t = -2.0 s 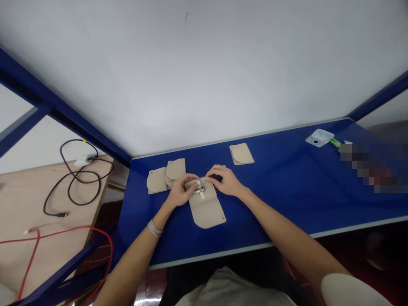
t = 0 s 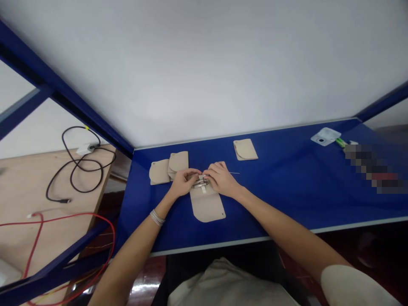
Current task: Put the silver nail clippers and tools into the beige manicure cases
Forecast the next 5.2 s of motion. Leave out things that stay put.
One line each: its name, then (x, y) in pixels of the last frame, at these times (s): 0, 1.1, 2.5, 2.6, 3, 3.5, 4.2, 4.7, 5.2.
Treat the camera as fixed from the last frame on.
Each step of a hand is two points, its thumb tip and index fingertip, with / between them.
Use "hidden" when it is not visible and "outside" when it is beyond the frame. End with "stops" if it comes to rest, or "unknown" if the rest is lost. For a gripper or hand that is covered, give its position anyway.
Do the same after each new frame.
flat silver nail file: (220, 178) (220, 178) (220, 178) (220, 178) (220, 178) (220, 178) (216, 172) (213, 172) (215, 164)
right hand: (206, 176)/(204, 176) (206, 176)/(203, 176) (204, 176)/(203, 176) (204, 176)/(202, 176) (205, 184)/(203, 170) (220, 164)/(216, 161) (218, 171)/(215, 167) stops

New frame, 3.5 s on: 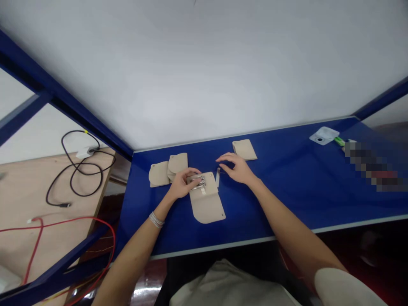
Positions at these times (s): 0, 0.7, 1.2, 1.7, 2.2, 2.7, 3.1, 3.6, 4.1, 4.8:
beige manicure case: (207, 198) (205, 200) (206, 199) (206, 199) (209, 192) (211, 185) (210, 186) (210, 190) (207, 194) (209, 195)
flat silver nail file: (217, 178) (215, 174) (211, 173) (213, 165) (215, 157) (211, 172) (210, 176) (206, 180) (203, 184) hidden
right hand: (220, 165)/(215, 163) (217, 172)/(214, 169) (217, 171)/(213, 169) (219, 171)/(211, 169) (223, 159)/(221, 153) (218, 166)/(216, 160) (217, 169)/(215, 163) (215, 174)/(212, 166) (210, 181)/(206, 180) (208, 183)/(203, 182)

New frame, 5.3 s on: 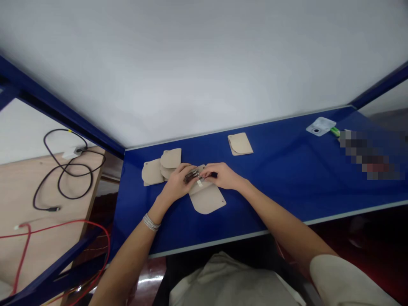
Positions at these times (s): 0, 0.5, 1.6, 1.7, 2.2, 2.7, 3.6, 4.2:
thin silver manicure pick: (222, 167) (222, 167) (222, 167) (222, 167) (222, 167) (222, 167) (211, 171) (208, 176)
left hand: (198, 178)/(199, 167) (197, 180)/(198, 181) (197, 182)/(197, 182) (197, 182)/(196, 182) (197, 181)/(196, 182) (196, 181)/(195, 180) (196, 180)/(192, 171) (196, 179)/(192, 171)
right hand: (206, 178)/(199, 178) (207, 178)/(201, 176) (207, 178)/(202, 175) (207, 178)/(202, 175) (206, 178)/(200, 173) (219, 164)/(218, 160) (208, 171)/(208, 166) (211, 175)/(215, 174)

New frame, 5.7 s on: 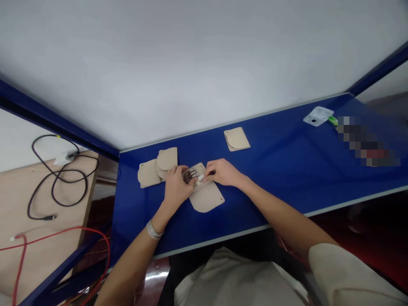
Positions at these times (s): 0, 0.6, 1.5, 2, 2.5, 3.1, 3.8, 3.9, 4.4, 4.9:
beige manicure case: (204, 190) (204, 189) (204, 189) (205, 190) (205, 190) (204, 188) (197, 177) (197, 178) (202, 186) (201, 192)
left hand: (194, 178)/(189, 170) (195, 178)/(189, 169) (195, 179)/(189, 168) (196, 182)/(191, 166) (197, 183)/(191, 166) (196, 183)/(192, 166) (192, 173)/(190, 168) (192, 175)/(191, 169) (197, 182)/(196, 173) (198, 176)/(199, 177)
right hand: (204, 180)/(204, 179) (209, 178)/(204, 179) (209, 178)/(203, 179) (210, 178)/(203, 178) (209, 177)/(203, 178) (215, 185)/(201, 170) (200, 176)/(200, 161) (200, 174)/(201, 162) (204, 173)/(201, 169) (199, 177)/(196, 171)

